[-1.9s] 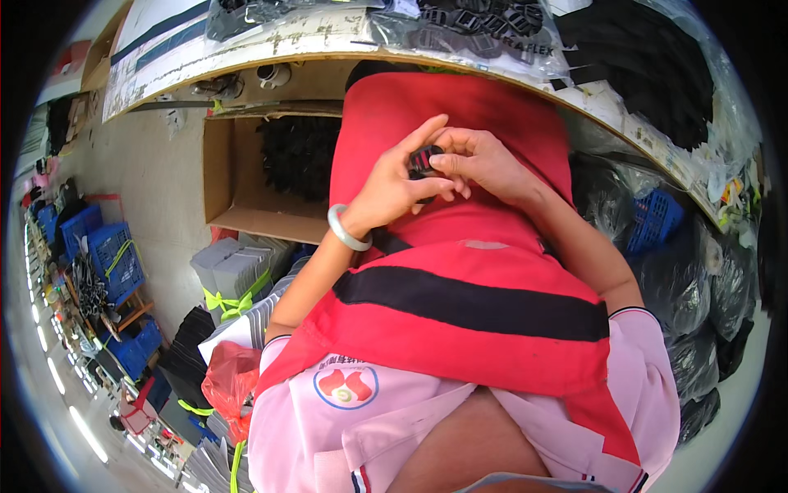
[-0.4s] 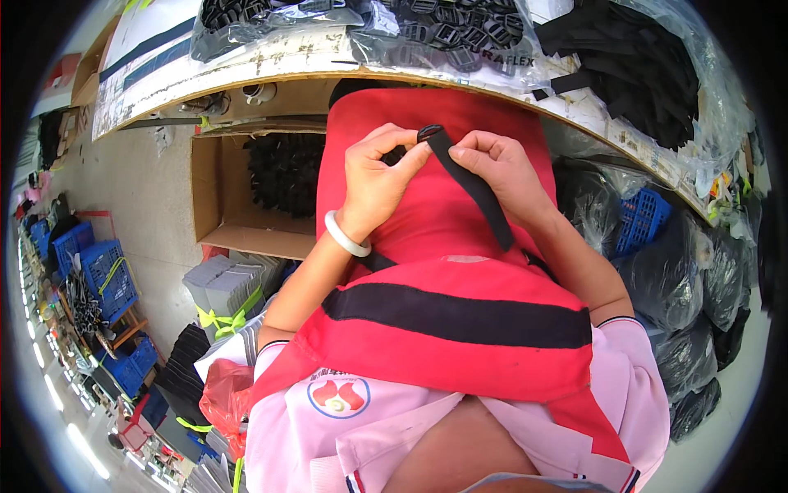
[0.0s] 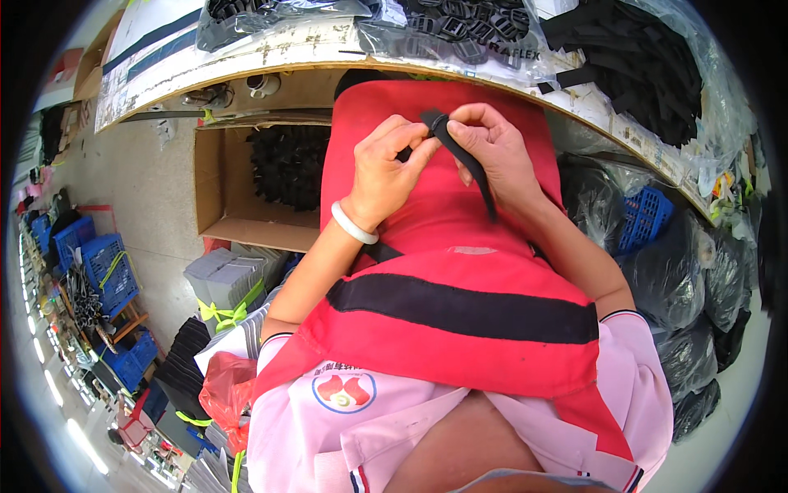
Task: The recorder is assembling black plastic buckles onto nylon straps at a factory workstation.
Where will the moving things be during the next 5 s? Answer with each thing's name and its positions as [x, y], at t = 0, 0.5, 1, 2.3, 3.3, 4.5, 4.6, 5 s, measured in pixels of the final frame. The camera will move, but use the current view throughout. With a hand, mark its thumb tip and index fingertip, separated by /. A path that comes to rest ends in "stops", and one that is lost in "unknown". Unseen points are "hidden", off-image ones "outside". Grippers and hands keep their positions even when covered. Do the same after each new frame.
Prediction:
black plastic buckle: [438, 123] [441, 128] [437, 125] [442, 170] hidden hidden hidden hidden
black nylon strap: [472, 165] [425, 153] [448, 142] [436, 182] hidden hidden hidden hidden
black plastic buckle: hidden hidden hidden hidden [382, 165] [434, 150] [439, 146] [441, 132]
black nylon strap: hidden hidden hidden hidden hidden [548, 129] [496, 151] [482, 183]
left hand: [432, 143]/[429, 131] [425, 128]/[440, 127] [422, 127]/[429, 124] [427, 176]/[437, 167] [390, 171]/[389, 130] [429, 150]/[433, 145] [436, 150]/[439, 144] [440, 149]/[441, 134]
right hand: [458, 128]/[449, 133] [451, 151]/[452, 142] [459, 150]/[457, 140] [454, 150]/[451, 151] [408, 165]/[404, 166] [548, 127]/[553, 112] [494, 139]/[483, 134] [459, 137]/[455, 149]

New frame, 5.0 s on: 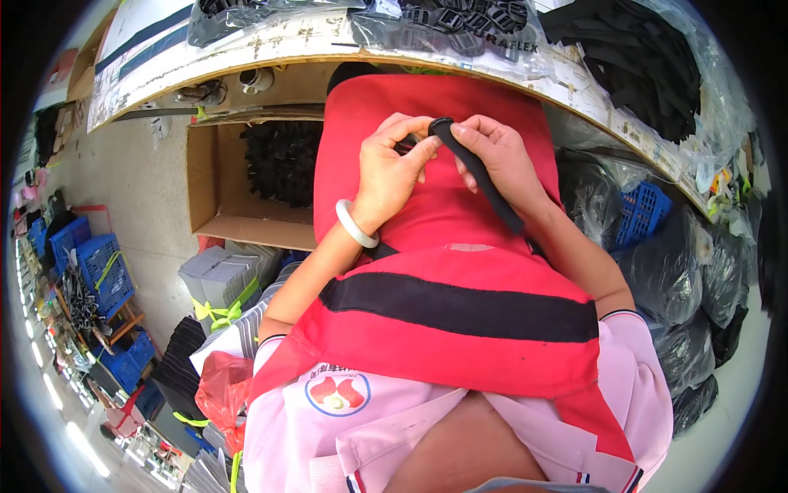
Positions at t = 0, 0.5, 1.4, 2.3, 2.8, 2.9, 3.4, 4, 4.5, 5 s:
black plastic buckle: [440, 126] [441, 132] [448, 141] [435, 121] [432, 125] [435, 124] [444, 171] hidden hidden hidden
black nylon strap: [481, 177] [477, 186] [484, 189] [449, 148] [436, 139] [435, 138] [438, 166] hidden hidden hidden
black plastic buckle: hidden hidden hidden hidden hidden hidden hidden hidden [421, 138] [391, 131]
left hand: [438, 142]/[439, 127] [433, 146]/[444, 104] [426, 129]/[439, 135] [429, 128]/[434, 120] [427, 132]/[430, 119] [425, 135]/[429, 122] [426, 173]/[438, 164] [247, 180]/[243, 167] [416, 147]/[402, 110] [407, 132]/[408, 128]
right hand: [457, 130]/[454, 143] [452, 120]/[439, 114] [459, 137]/[452, 134] [450, 134]/[458, 141] [446, 128]/[449, 120] [449, 125]/[447, 119] [451, 141]/[446, 144] [402, 159]/[393, 145] [432, 140]/[428, 145] [567, 56]/[566, 43]

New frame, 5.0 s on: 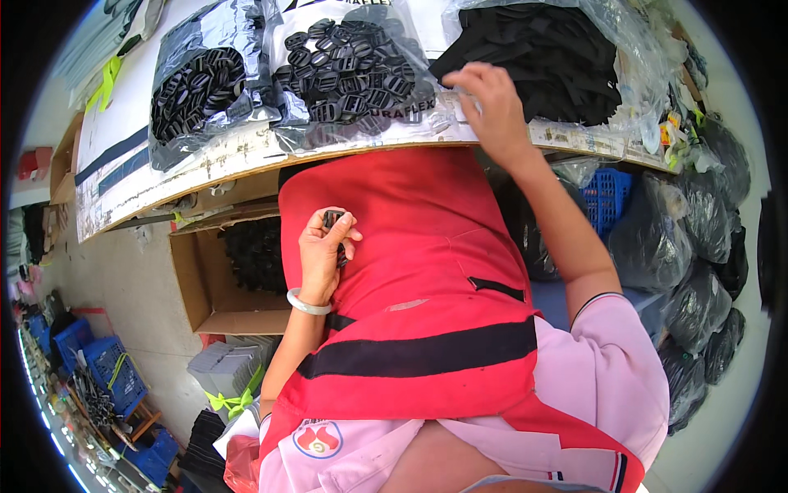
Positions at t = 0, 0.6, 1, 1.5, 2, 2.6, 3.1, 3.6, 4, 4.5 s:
black plastic buckle: [332, 219] [346, 211] [366, 203] [361, 207] [361, 209] [368, 200] [375, 230] [372, 245] hidden hidden
black nylon strap: hidden [472, 119] [395, 237] [402, 244] [393, 245] [382, 221] [370, 226] [369, 232] hidden hidden
black plastic buckle: hidden hidden hidden hidden hidden hidden hidden hidden [242, 311] [354, 237]
left hand: [346, 216]/[346, 211] [354, 216]/[359, 218] [366, 221]/[367, 209] [364, 224]/[361, 216] [351, 213]/[366, 212] [361, 210]/[362, 200] [364, 237]/[368, 227] [362, 250]/[366, 241] [218, 287]/[224, 274] [361, 241]/[360, 217]
right hand: [463, 95]/[457, 83] [487, 73]/[477, 47] [380, 208]/[382, 218] [374, 202]/[371, 213] [372, 207]/[368, 204] [384, 209]/[388, 210] [382, 218]/[380, 222] [373, 209]/[377, 201] [351, 245]/[342, 232] [364, 230]/[361, 234]

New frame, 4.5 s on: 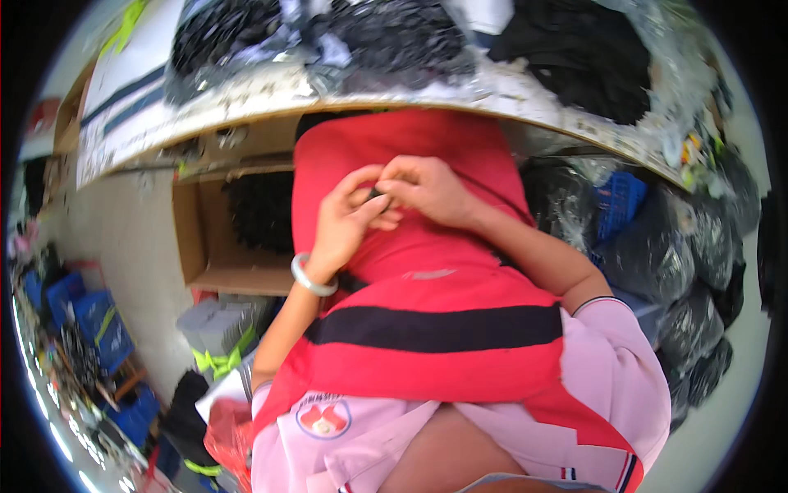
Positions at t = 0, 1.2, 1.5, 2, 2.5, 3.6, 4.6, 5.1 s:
black plastic buckle: [376, 194] [406, 157] [405, 159] [404, 163] [401, 163] hidden hidden hidden
black nylon strap: hidden [453, 211] [450, 200] [413, 162] [411, 185] hidden hidden hidden
left hand: [382, 198]/[383, 173] [402, 173]/[405, 163] [400, 176]/[399, 165] [389, 164]/[396, 160] [394, 176]/[394, 161] [260, 253]/[252, 235] [438, 1]/outside [393, 54]/[393, 55]
right hand: [387, 187]/[384, 191] [425, 169]/[423, 180] [418, 159]/[413, 171] [418, 164]/[415, 154] [412, 174]/[418, 182] [369, 217]/[363, 208] [389, 190]/[386, 192] [427, 128]/[415, 135]

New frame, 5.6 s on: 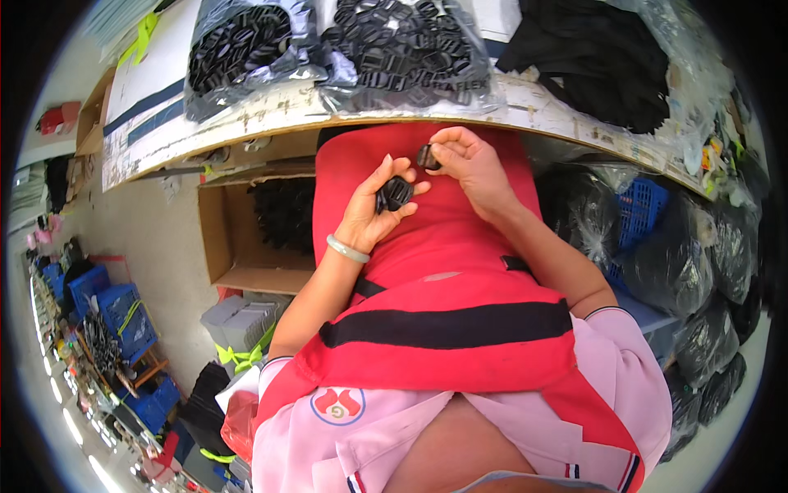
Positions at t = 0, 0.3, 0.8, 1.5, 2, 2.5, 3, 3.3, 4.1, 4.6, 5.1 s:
handful of black buckles: [394, 194] [413, 192] [402, 203] [406, 205] [410, 214] [407, 213] [394, 198] [385, 188] [386, 206] [383, 184] [378, 198]
black plastic buckle: [428, 157] [420, 153] [417, 174] [423, 179] [431, 187] [430, 186] [426, 186] [414, 169] [408, 167] [409, 158] [411, 170]
black nylon strap: hidden hidden hidden hidden hidden hidden hidden [452, 212] [429, 195] [424, 167] [418, 187]
left hand: [385, 159]/[407, 162] [419, 162]/[426, 164] [412, 176]/[418, 181] [419, 178]/[422, 186] [427, 191]/[428, 196] [425, 188]/[426, 198] [423, 191]/[425, 195] [416, 184]/[417, 181] [393, 176]/[404, 171] [401, 165]/[404, 161] [403, 182]/[403, 168]
right hand: [435, 146]/[431, 144] [438, 149]/[437, 141] [568, 64]/[554, 36] [553, 74]/[540, 50] [538, 93]/[522, 55] [554, 90]/[544, 68] [494, 95]/[489, 84] [433, 183]/[430, 182] [421, 173]/[414, 170] [434, 164]/[430, 155] [422, 168]/[424, 172]

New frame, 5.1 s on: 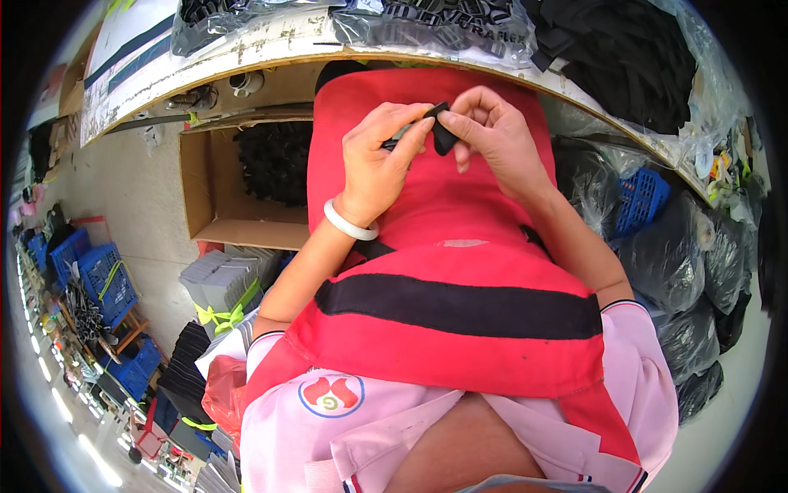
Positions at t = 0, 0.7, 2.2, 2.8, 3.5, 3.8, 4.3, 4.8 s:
handful of black buckles: [394, 141] [389, 155] [395, 174] [392, 132] [397, 154] [398, 145] [379, 135] [385, 140]
black plastic buckle: [437, 113] [441, 160] hidden hidden hidden hidden hidden hidden
black nylon strap: [443, 133] [433, 149] hidden hidden hidden hidden hidden hidden
black plastic buckle: hidden hidden [421, 142] [427, 98] [423, 112] [418, 107] [418, 111] [432, 146]
black nylon strap: hidden hidden hidden [474, 154] [428, 122] [435, 122] [432, 135] [427, 162]
left hand: [426, 125]/[428, 111] [422, 168]/[434, 157] [414, 135]/[425, 142] [422, 114]/[426, 108] [412, 121]/[420, 119] [412, 109]/[418, 104] [412, 117]/[413, 105] [416, 155]/[423, 142]
right hand: [451, 112]/[451, 118] [443, 126]/[445, 121] [552, 22]/[545, 4] [456, 110]/[455, 128] [437, 114]/[428, 109] [449, 121]/[446, 125] [437, 128]/[442, 139] [441, 128]/[435, 135]

